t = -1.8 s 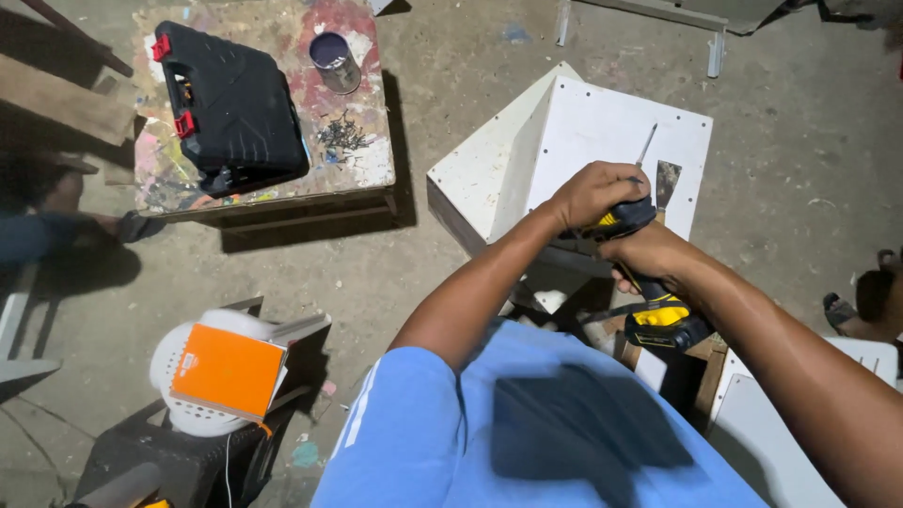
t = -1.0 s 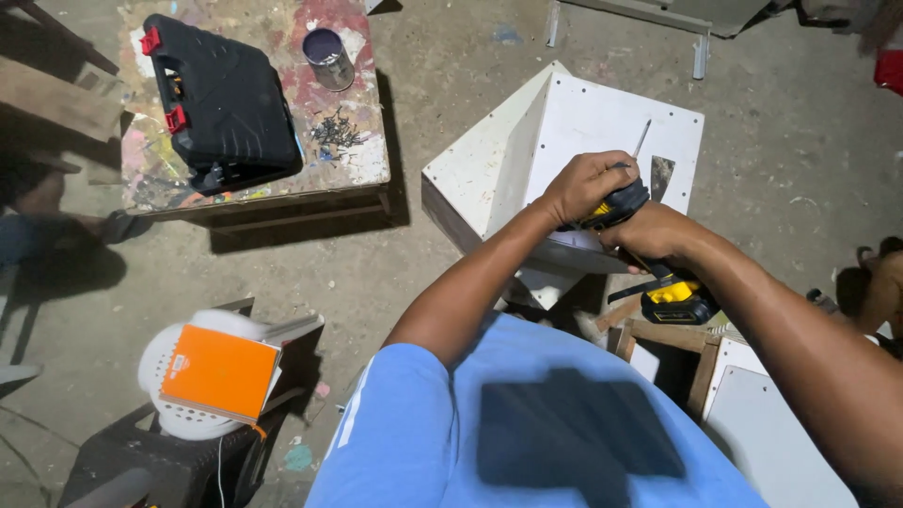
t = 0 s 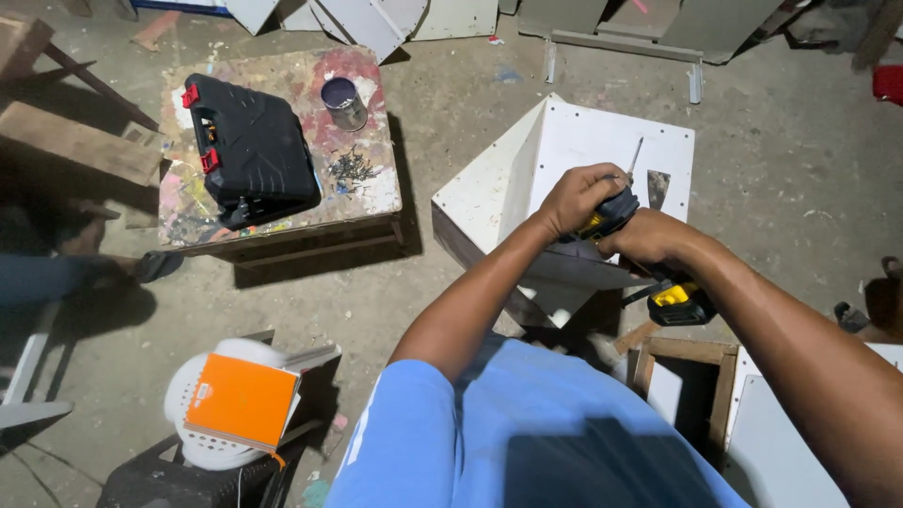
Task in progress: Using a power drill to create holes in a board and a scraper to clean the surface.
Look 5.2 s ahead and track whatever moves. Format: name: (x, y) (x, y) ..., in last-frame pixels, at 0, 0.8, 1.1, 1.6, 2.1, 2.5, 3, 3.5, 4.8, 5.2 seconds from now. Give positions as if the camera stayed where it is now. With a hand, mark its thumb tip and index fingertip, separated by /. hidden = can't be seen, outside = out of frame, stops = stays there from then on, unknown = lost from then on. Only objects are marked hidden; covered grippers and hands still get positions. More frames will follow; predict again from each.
yellow and black cordless drill: (632, 243) (646, 236) (691, 252) (798, 301) (752, 301) (717, 301) (623, 253) (612, 231) (594, 202) (591, 206)
left hand: (620, 184)/(630, 188) (599, 165)/(607, 161) (550, 256)/(552, 252) (560, 244)/(556, 244) (559, 246)/(553, 249) (600, 204)/(595, 187) (530, 245)/(518, 235) stops
right hand: (597, 255)/(615, 258) (619, 245)/(631, 249) (668, 258)/(662, 261) (756, 293)/(763, 294) unknown

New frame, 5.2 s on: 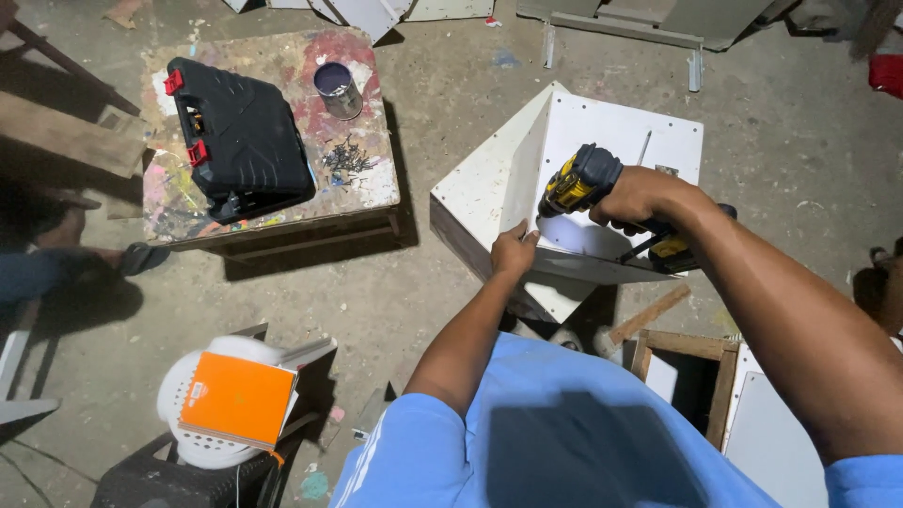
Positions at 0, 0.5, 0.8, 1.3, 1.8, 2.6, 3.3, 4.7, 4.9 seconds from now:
yellow and black cordless drill: (607, 198) (608, 194) (610, 191) (621, 203) (775, 245) (758, 211) (634, 160) stops
wooden-handled metal scraper: (666, 171) (666, 171) (666, 171) (666, 171) (666, 171) (666, 171) (666, 171) (577, 262) (576, 264)
yellow and black screwdriver: (645, 150) (645, 150) (645, 150) (645, 150) (645, 150) (659, 179) (584, 152) stops
left hand: (534, 234)/(525, 223) (533, 233)/(523, 222) (533, 232)/(524, 221) (537, 230)/(522, 209) (545, 201)/(541, 197) (620, 207)/(609, 194) (566, 175)/(559, 183) (550, 236)/(521, 219) (551, 236)/(522, 215)
right hand: (598, 218)/(604, 219) (599, 219)/(608, 224) (599, 218)/(605, 220) (609, 223)/(616, 223) (743, 245)/(742, 238) (745, 221)/(748, 203) (640, 183)/(633, 143) (553, 247)/(564, 258) (565, 247)/(569, 255)

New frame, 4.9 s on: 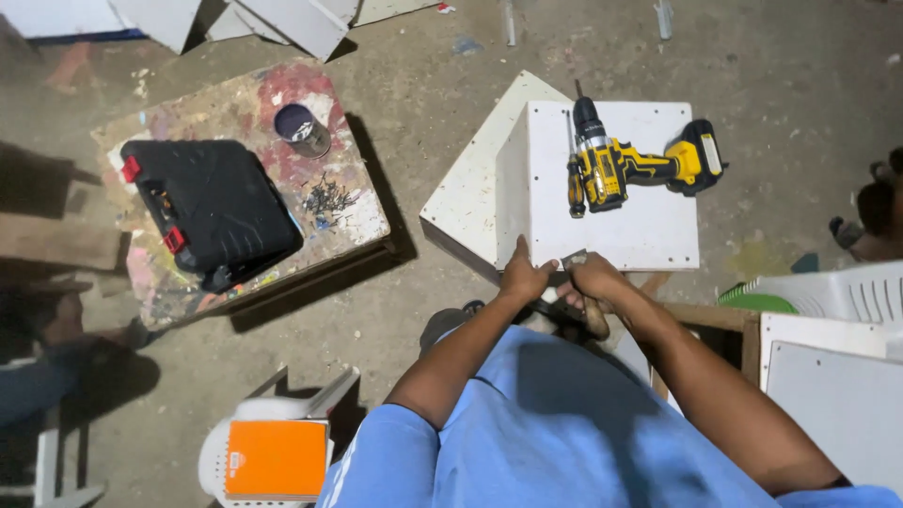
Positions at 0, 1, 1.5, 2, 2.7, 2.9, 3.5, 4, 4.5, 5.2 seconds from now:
wooden-handled metal scraper: (587, 294) (577, 296) (577, 260) (575, 270) (581, 266) (615, 269) (615, 260) (592, 270) (584, 286) (605, 259)
left hand: (554, 259)/(520, 239) (558, 260)/(524, 233) (549, 264)/(522, 234) (551, 260)/(523, 234) (537, 252)/(516, 233) (537, 256)/(517, 235) (542, 259)/(522, 238) (540, 258)/(521, 237) (538, 257)/(518, 236) (556, 250)/(519, 224)
right hand: (571, 268)/(576, 271) (574, 267)/(565, 275) (566, 259)/(573, 265) (563, 276)/(566, 273) (577, 268)/(569, 258) (595, 274)/(580, 256) (591, 273)/(584, 266) (566, 261)/(573, 275) (564, 263)/(570, 266) (586, 231)/(589, 232)

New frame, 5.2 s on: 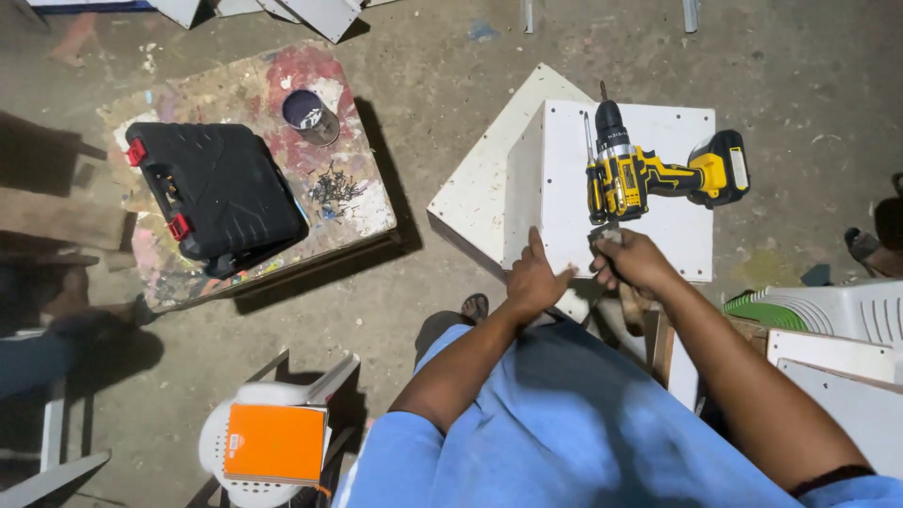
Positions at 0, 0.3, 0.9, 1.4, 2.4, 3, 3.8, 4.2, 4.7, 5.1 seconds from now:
wooden-handled metal scraper: (619, 277) (587, 286) (570, 278) (571, 283) (554, 247) (604, 269) (572, 251) (561, 273) (563, 268) (565, 263)
left hand: (569, 263)/(531, 233) (552, 267)/(530, 240) (546, 264)/(532, 235) (545, 264)/(532, 233) (548, 268)/(533, 236) (550, 258)/(530, 230) (551, 263)/(530, 237) (547, 268)/(531, 235) (548, 263)/(527, 235) (560, 274)/(531, 230)
right hand: (601, 244)/(603, 244) (561, 253)/(570, 248) (556, 253)/(561, 255) (548, 249)/(548, 259) (551, 252)/(547, 255) (590, 228)/(589, 234) (564, 250)/(568, 248) (552, 256)/(546, 268) (551, 257)/(560, 244) (553, 245)/(562, 245)

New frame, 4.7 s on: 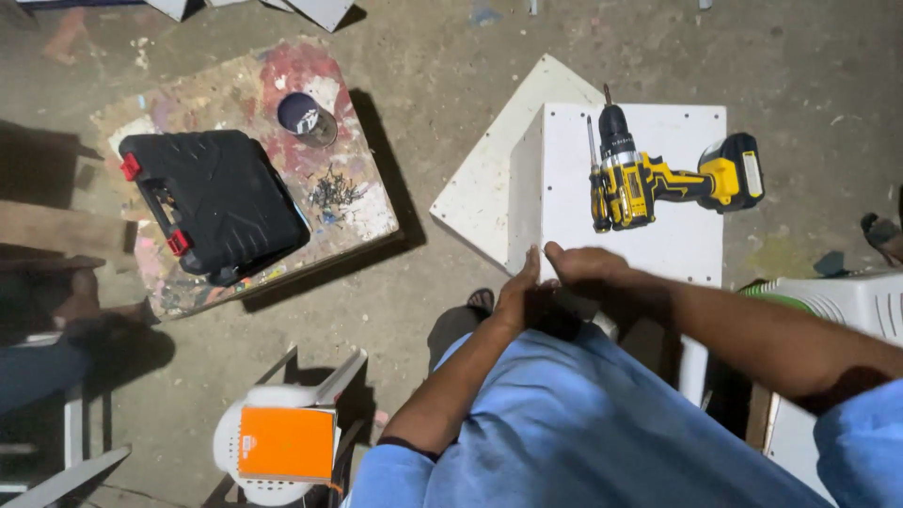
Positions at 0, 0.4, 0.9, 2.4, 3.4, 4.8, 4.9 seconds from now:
yellow and black cordless drill: (663, 181) (663, 181) (663, 181) (663, 181) (692, 205) (771, 332) (748, 344)
wooden-handled metal scraper: (568, 281) (570, 278) (622, 296) hidden (649, 281) stops
small dark screw: hidden hidden hidden hidden hidden (616, 279) (601, 297)
left hand: (552, 281)/(530, 249) (564, 290)/(534, 244) (549, 255)/(532, 244) (551, 287)/(544, 254) (570, 230)/(568, 218) (615, 281)/(624, 282) (593, 294)/(600, 290)
right hand: (555, 275)/(564, 260) (556, 261)/(566, 258) (610, 252)/(610, 260) (550, 264)/(549, 276) (691, 245)/(681, 203) (737, 347)/(732, 323) (726, 355)/(717, 328)

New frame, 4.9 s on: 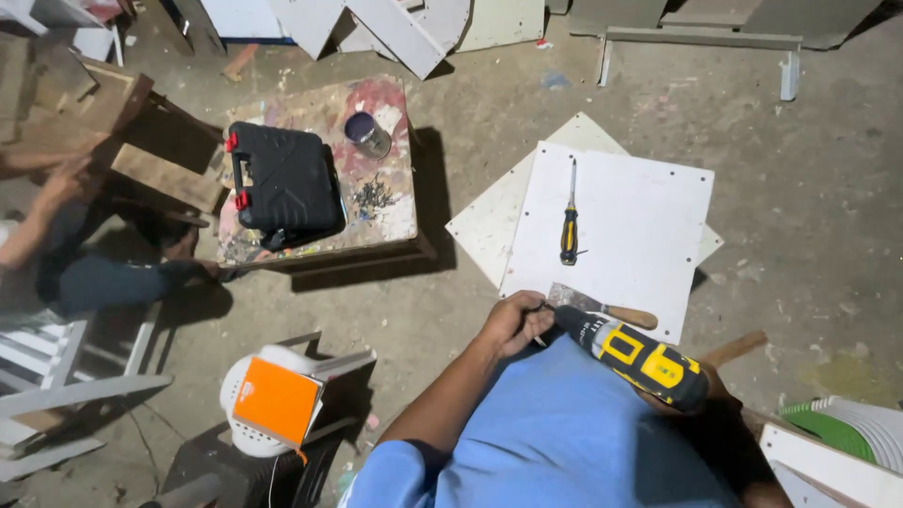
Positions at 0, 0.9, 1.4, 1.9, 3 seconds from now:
yellow and black cordless drill: (641, 358) (615, 382) (586, 372) (579, 361) (564, 282)
small dark screw: (545, 305) (525, 313) (535, 302) (534, 301) hidden
left hand: (538, 301)/(545, 298) (523, 312)/(528, 311) (533, 308)/(539, 307) (537, 303)/(542, 303) (548, 240)/(549, 261)
right hand: (641, 382)/(640, 354) (629, 409)/(637, 380) (572, 395)/(587, 350) (588, 387)/(588, 349) (550, 299)/(576, 300)

